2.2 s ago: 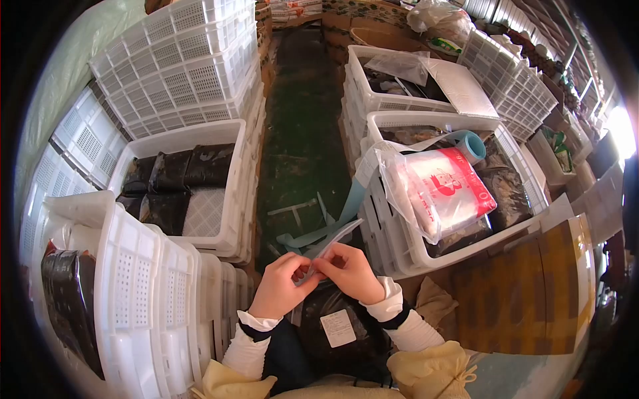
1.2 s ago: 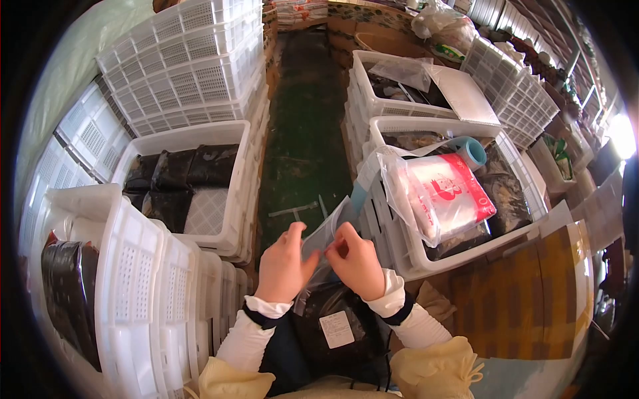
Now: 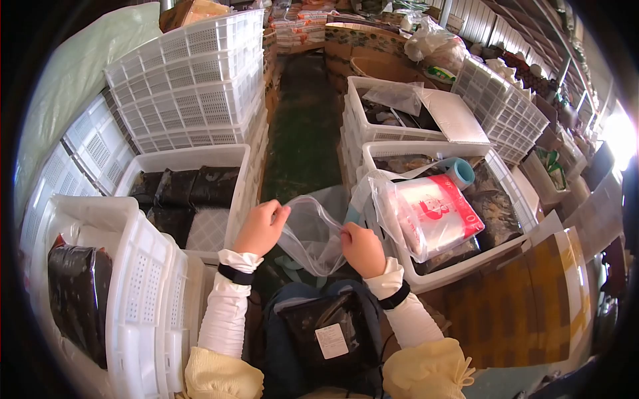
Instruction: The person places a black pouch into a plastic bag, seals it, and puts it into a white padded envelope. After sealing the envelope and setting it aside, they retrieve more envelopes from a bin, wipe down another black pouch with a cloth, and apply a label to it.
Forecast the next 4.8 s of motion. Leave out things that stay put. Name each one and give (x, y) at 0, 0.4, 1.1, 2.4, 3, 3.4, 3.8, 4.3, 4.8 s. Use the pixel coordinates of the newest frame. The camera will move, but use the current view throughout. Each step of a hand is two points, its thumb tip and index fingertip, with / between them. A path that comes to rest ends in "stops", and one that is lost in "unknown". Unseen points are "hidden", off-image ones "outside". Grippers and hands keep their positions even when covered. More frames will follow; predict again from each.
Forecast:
clear plastic zip bag: (316, 231) (319, 242) (323, 257) (311, 263) (288, 255) (306, 274) (294, 278) (291, 276) (294, 285)
black pouch with white label: (329, 337) (329, 337) (329, 337) (329, 337) (329, 337) (327, 343) (321, 356) (358, 342) (362, 327)
left hand: (287, 213)/(281, 215) (272, 247)/(270, 238) (292, 248)/(283, 243) (281, 251)/(272, 263) (249, 226)/(249, 227) (270, 299)/(272, 282) (273, 318)/(270, 304) (269, 306)/(263, 289) (286, 335)/(279, 312)
right hand: (345, 234)/(347, 233) (374, 225)/(372, 230) (362, 238)/(367, 239) (341, 282)/(324, 267) (348, 292)/(360, 282) (333, 342)/(362, 296) (336, 349)/(330, 328) (384, 336)/(385, 317) (411, 322)/(392, 315)

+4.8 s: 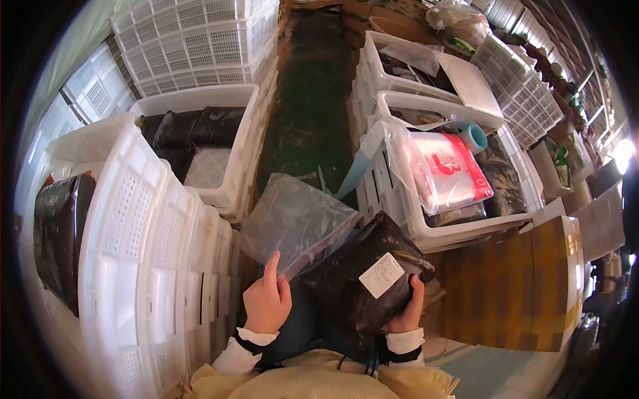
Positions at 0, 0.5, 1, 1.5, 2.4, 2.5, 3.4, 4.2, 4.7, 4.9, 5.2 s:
clear plastic zip bag: (297, 223) (292, 251) (285, 259) (284, 255) (281, 259) (282, 259) (284, 237) (282, 252) (287, 244) (291, 246) (296, 273)
black pouch with white label: (366, 276) (365, 261) (358, 253) (361, 253) (360, 249) (359, 249) (355, 246) (353, 247) (355, 248) (360, 248) (361, 259)
left hand: (283, 280)/(277, 253) (313, 314)/(309, 284) (331, 315)/(323, 294) (312, 308)/(313, 296) (315, 309)/(316, 304) (314, 308)/(317, 303) (289, 294)/(285, 278) (333, 292)/(341, 283) (327, 278)/(308, 222) (336, 282)/(317, 233) (314, 271)/(312, 239)
right hand: (418, 276)/(398, 267) (410, 266)/(393, 255) (401, 259)/(386, 249) (400, 258)/(385, 248) (392, 259)/(376, 248) (391, 260)/(374, 250) (387, 263)/(372, 255) (384, 267)/(368, 256) (385, 268)/(369, 257) (388, 267)/(372, 257) (393, 278)/(376, 263)

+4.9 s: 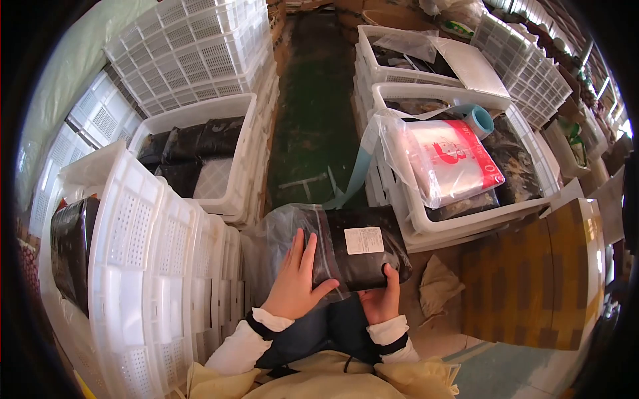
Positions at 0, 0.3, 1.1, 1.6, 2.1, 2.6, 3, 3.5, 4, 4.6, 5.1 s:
clear plastic zip bag: (287, 249) (291, 275) (305, 287) (371, 286) (368, 300) (336, 292) (326, 286) (337, 283) (329, 276) (325, 261) (326, 250)
black pouch with white label: (351, 248) (353, 259) (387, 245) (410, 213) (364, 237) (313, 236) (312, 245) (321, 247) (318, 249) (318, 244) (322, 242)
left hand: (334, 283)/(311, 234) (309, 273)/(305, 241) (342, 253)/(333, 216) (396, 223)/(362, 189) (327, 264)/(333, 232) (272, 265)/(283, 242) (281, 263)/(284, 236) (291, 255)/(292, 235) (293, 247)/(291, 228) (286, 214)/(286, 204) (274, 196)/(280, 195)
right hand: (389, 266)/(374, 255) (395, 278)/(379, 262) (435, 275)/(416, 243) (472, 189)/(458, 180) (404, 187)/(391, 184) (378, 262)/(363, 262) (364, 232)/(352, 241) (366, 202)/(351, 216) (346, 202)/(335, 214) (347, 179)/(334, 192) (344, 171)/(334, 183)

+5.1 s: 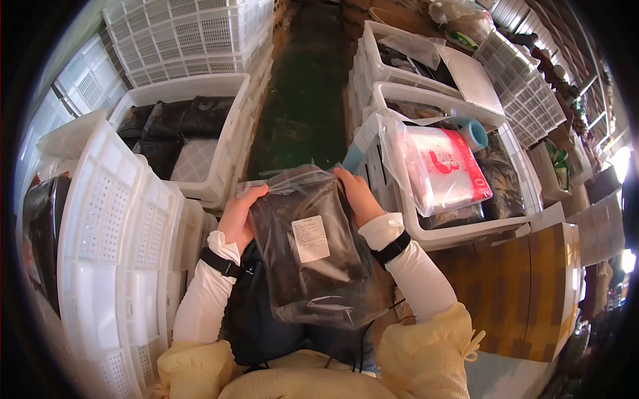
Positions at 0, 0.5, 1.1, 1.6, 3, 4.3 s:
clear plastic zip bag: (313, 249) (314, 238) (310, 237) (311, 244) (309, 260) (301, 261)
black pouch with white label: (309, 240) (309, 239) (308, 245) (311, 254) (309, 288) (301, 294)
left hand: (262, 187)/(269, 186) (258, 177)/(262, 179) (255, 172)/(261, 175) (263, 201)/(274, 204) (270, 226)/(273, 230) (270, 247)/(276, 234)
right hand: (339, 168)/(325, 179) (342, 152)/(330, 167) (340, 148)/(323, 165) (331, 184)/(319, 195) (339, 222)/(330, 230) (305, 283)/(300, 252)

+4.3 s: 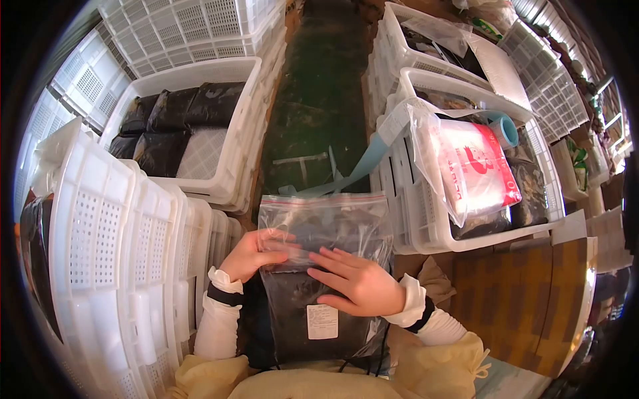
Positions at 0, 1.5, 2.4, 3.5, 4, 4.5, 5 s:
clear plastic zip bag: (321, 273) (319, 273) (304, 275) (310, 278) (309, 280) (313, 279) (316, 281)
left hand: (286, 255)/(292, 240) (264, 209)/(265, 207) (248, 205)/(254, 204) (263, 210)/(262, 207) (276, 208)/(272, 208) (289, 206)/(287, 206) (301, 214)/(296, 208)
right hand: (325, 300)/(321, 266) (371, 195)/(371, 189) (258, 205)/(266, 201) (287, 207)/(291, 201) (298, 208)/(303, 202) (313, 206)/(316, 203) (327, 206)/(334, 205)

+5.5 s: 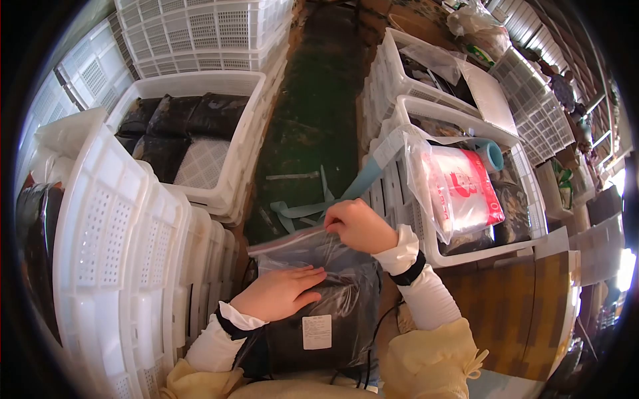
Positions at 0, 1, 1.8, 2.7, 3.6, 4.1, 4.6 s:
clear plastic zip bag: (316, 295) (320, 304) (323, 318) (323, 314) (323, 314) (321, 315) (317, 318)
black pouch with white label: (315, 323) (319, 323) (321, 335) (321, 332) (321, 331) (319, 332) (316, 333)
left hand: (319, 299)/(323, 276) (270, 289)/(278, 280) (279, 339)/(288, 334) (280, 334)/(285, 332) (277, 334)/(281, 330) (267, 336)/(269, 333) (275, 343)/(268, 333)
right hand: (332, 228)/(333, 225) (364, 304)/(362, 298) (358, 333)/(354, 326) (381, 324)/(378, 314) (387, 326)/(385, 315) (382, 327)/(378, 315) (359, 337)/(362, 320)

